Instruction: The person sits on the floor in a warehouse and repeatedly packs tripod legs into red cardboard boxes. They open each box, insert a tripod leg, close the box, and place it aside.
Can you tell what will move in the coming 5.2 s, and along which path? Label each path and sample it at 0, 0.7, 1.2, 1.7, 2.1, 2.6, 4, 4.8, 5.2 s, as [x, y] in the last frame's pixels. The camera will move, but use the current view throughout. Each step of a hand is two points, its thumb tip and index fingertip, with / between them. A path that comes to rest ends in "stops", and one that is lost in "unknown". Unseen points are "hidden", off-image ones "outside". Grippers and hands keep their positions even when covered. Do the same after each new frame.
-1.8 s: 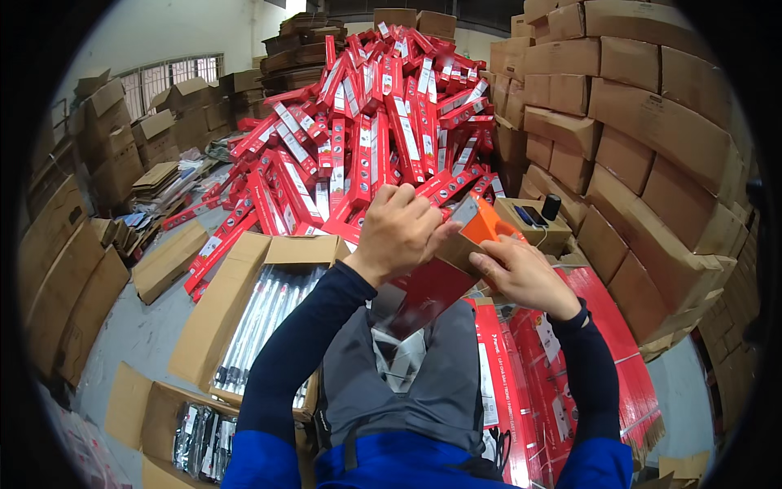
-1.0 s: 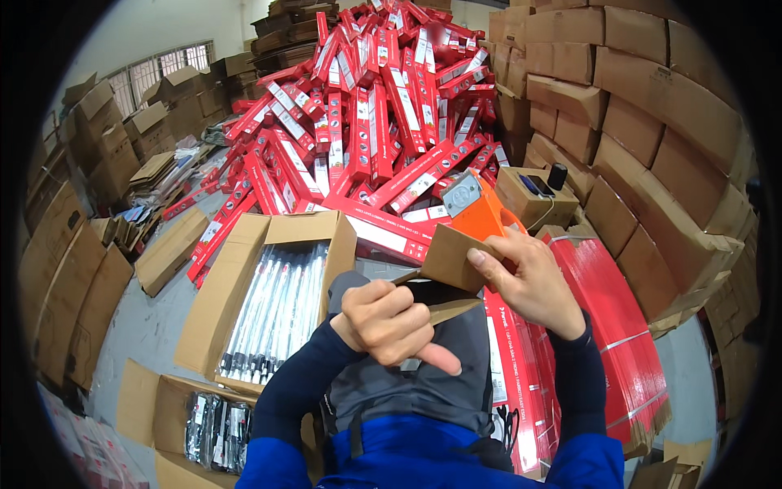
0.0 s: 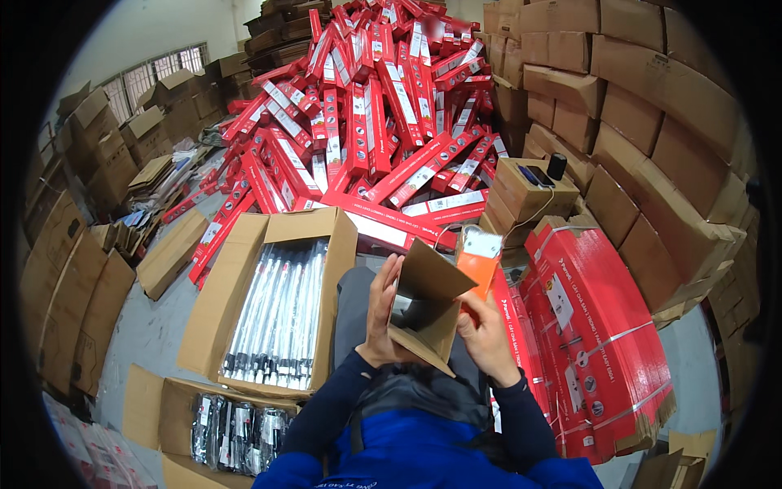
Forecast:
orange tape dispenser: [477, 265] [470, 264] [418, 331] [463, 341] [490, 330] [474, 269] hidden hidden hidden
long red cardboard box: [425, 308] [408, 327] [403, 358] [403, 358] [415, 328] [408, 332] [431, 300] stops
bagged black part with white label: hidden hidden hidden hidden hidden hidden hidden [268, 436] [182, 367]
left hand: [432, 353]/[396, 275] [377, 322]/[391, 316] [307, 317]/[386, 301] [372, 330]/[371, 347] [404, 300]/[418, 303] [405, 350]/[392, 299] [341, 357]/[307, 319] [276, 446]/[263, 446] [153, 375]/[159, 371]
right hand: [441, 320]/[449, 299] [466, 283]/[493, 229] [438, 358]/[416, 298] [468, 359]/[456, 316] [496, 342]/[479, 313] [470, 277]/[484, 256] [482, 287]/[474, 281] [481, 296]/[476, 286] [479, 298]/[476, 285]

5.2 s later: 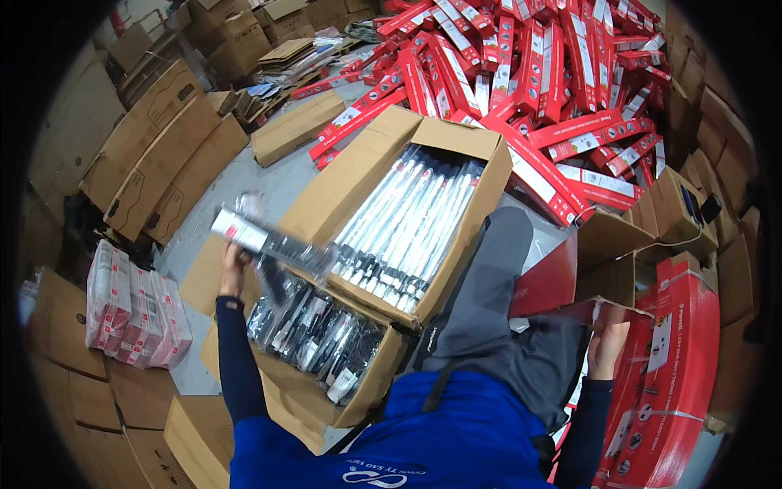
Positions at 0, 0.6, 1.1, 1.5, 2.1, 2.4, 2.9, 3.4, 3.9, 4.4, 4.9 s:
orange tape dispenser: hidden hidden hidden [624, 284] [622, 272] [651, 252] [632, 231] [632, 228] [634, 206] [636, 212] [635, 214]
long red cardboard box: [584, 276] [584, 294] [579, 323] [576, 327] [571, 299] [585, 286] [585, 296] [580, 304] [576, 273] [571, 286] [570, 276]
bagged black part with white label: [275, 242] [411, 217] [425, 218] [437, 219] [434, 227] [409, 229] [439, 222] [432, 216] outside [588, 189] [567, 283]
bagged black part with white label: [266, 263] [375, 224] stops
plastic-wrapped silver tripod leg: hidden hidden hidden [439, 226] [436, 226] [406, 191] [437, 185] [430, 173] outside [563, 20] [596, 225]
left hand: [237, 243]/[245, 240] [423, 218]/[401, 209] [442, 212]/[426, 212] [450, 200]/[438, 207] [454, 206]/[437, 216] [416, 196]/[408, 195] [450, 206]/[440, 211] [450, 218]/[444, 204] outside [612, 239]/[615, 173] [544, 202]/[533, 91]
right hand: [617, 303]/[617, 287] [615, 315]/[617, 301] [605, 332]/[604, 323] [619, 317]/[618, 305] [617, 290]/[614, 278] [650, 267]/[644, 251] [614, 281]/[611, 243] [607, 289]/[608, 268] [615, 254]/[615, 251] [616, 244]/[610, 242] [616, 238]/[608, 240]

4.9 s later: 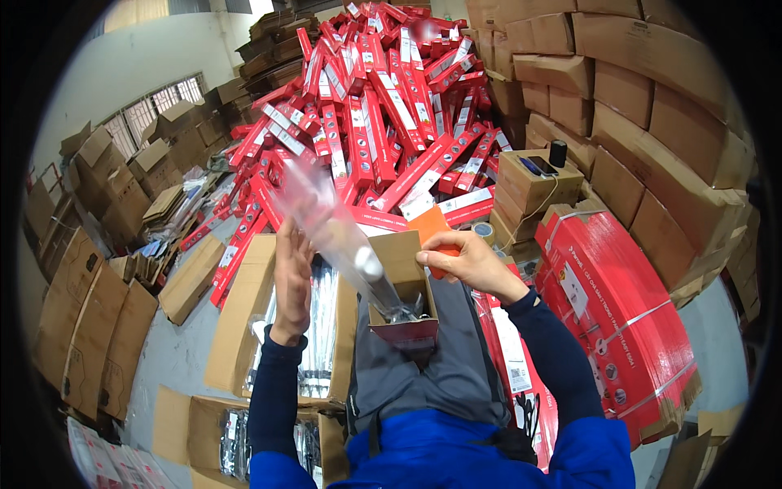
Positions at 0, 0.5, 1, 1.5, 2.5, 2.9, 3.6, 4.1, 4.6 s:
orange tape dispenser: [430, 227] [452, 248] [447, 261] [448, 268] [437, 318] [477, 318] [438, 258] [514, 243] [539, 341]
long red cardboard box: [404, 306] [413, 320] [417, 316] [416, 318] [400, 323] [418, 326] [400, 328] [331, 101] hidden
bagged black part with white label: [403, 312] [421, 322] hidden hidden hidden hidden hidden hidden hidden
left hand: [293, 282]/[294, 202] [420, 313]/[423, 306] [428, 369]/[410, 307] [399, 324]/[390, 289] [366, 324]/[371, 344] [402, 310]/[412, 301] [416, 377]/[362, 302] [338, 132]/[329, 104] [399, 304]/[388, 281]
right hand: [420, 257]/[422, 261] [443, 265]/[437, 268] [427, 309]/[435, 287] [439, 296]/[445, 251] [445, 333]/[441, 297] [486, 328]/[470, 302] [425, 275]/[459, 253] [501, 264]/[499, 254] [501, 369]/[529, 356]

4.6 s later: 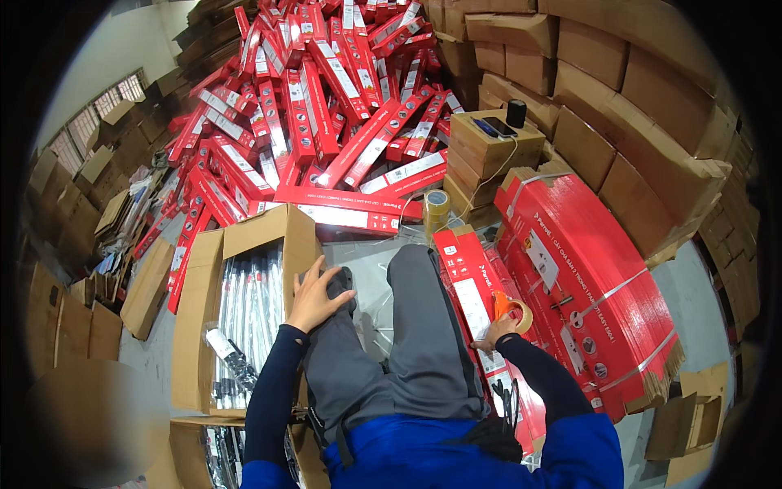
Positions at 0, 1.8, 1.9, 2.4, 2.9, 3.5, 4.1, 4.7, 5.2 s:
orange tape dispenser: [508, 313] [384, 123] [383, 125] [419, 232] [405, 249] [334, 348] [416, 332] [442, 302] [393, 226]
long red cardboard box: [484, 320] [315, 318] [317, 303] [351, 265] [353, 321] [330, 381] [330, 381] [361, 351] [313, 372]
left hand: [351, 295]/[336, 270] [379, 185]/[327, 213] [370, 229]/[317, 253] [364, 321]/[332, 222] [335, 321]/[310, 286] [263, 356]/[322, 300] [319, 332]/[323, 352] [351, 322]/[361, 301] [307, 332]/[309, 306]
right hand: [470, 346]/[499, 329] [388, 192]/[407, 184] [376, 188]/[395, 180] [389, 282]/[390, 251] [385, 296]/[388, 282] [361, 381]/[332, 287] [418, 350]/[403, 298] [435, 310]/[427, 291] [377, 238]/[422, 206]

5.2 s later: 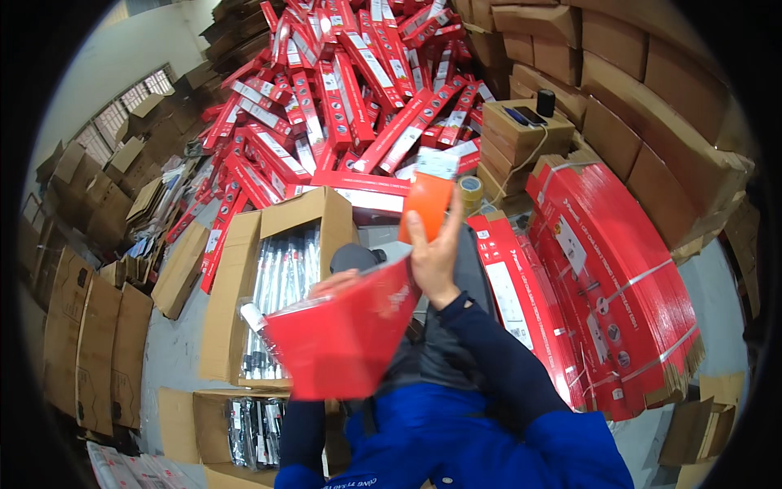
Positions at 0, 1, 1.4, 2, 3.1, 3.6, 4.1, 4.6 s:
orange tape dispenser: [429, 199] [471, 251] [470, 262] [432, 176] [384, 169] [459, 178] [457, 233] [458, 259]
long red cardboard box: [348, 330] [411, 231] [412, 242] [377, 243] [393, 285] [402, 276] [376, 341] [376, 341]
bagged black part with white label: [257, 323] [257, 323] [260, 314] [286, 298] [358, 240] [389, 286] [360, 329] [379, 299]
plastic-wrapped silver tripod leg: hidden hidden hidden [283, 295] [322, 142] [353, 231] [344, 279] hidden
left hand: [344, 298]/[347, 275] [419, 294]/[371, 243] [279, 315]/[250, 313] [299, 310]/[278, 304] [326, 301]/[308, 210] [412, 322]/[393, 269] [402, 266]/[372, 280] [386, 346]/[381, 338]
right hand: [413, 210]/[456, 183] [465, 253]/[462, 240] [464, 259]/[461, 253] [442, 188]/[424, 180] [381, 177]/[391, 205] [457, 185]/[440, 197] [453, 240]/[440, 245] [453, 272]/[444, 272]

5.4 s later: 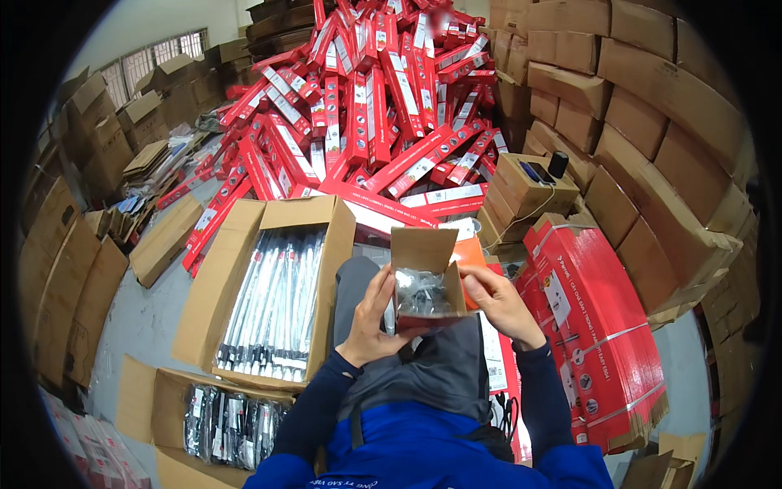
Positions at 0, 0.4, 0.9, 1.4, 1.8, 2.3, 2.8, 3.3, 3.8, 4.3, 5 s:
orange tape dispenser: [467, 251] [449, 255] [457, 236] [407, 282] [400, 286] [441, 294] [496, 293] [461, 235] [516, 239] [510, 345] [573, 248]
long red cardboard box: [426, 287] [402, 298] [403, 302] [401, 322] [395, 330] [395, 330] [406, 300] [422, 302] [386, 40] hidden hidden
long red cardboard box: [501, 361] [501, 361] [501, 361] [501, 361] [501, 361] [501, 361] [501, 361] [501, 361] [501, 361] [497, 338] [506, 152]
left hand: [418, 331]/[395, 281] [393, 297]/[377, 267] [380, 296]/[385, 281] [370, 299]/[377, 267] [326, 275]/[362, 274] [350, 299]/[349, 326] [394, 283]/[405, 272] [412, 356]/[362, 267] [363, 48]/[382, 25] [389, 294]/[381, 264] [423, 167]/[402, 135]
right hand: [461, 280]/[449, 268] [429, 285]/[431, 273] [449, 287]/[431, 273] [419, 299]/[403, 253] [411, 307]/[390, 259] [445, 305]/[442, 278] [492, 300]/[486, 282] [450, 248]/[475, 229] [495, 262]/[498, 246] [477, 370]/[497, 359] [558, 281]/[559, 269]

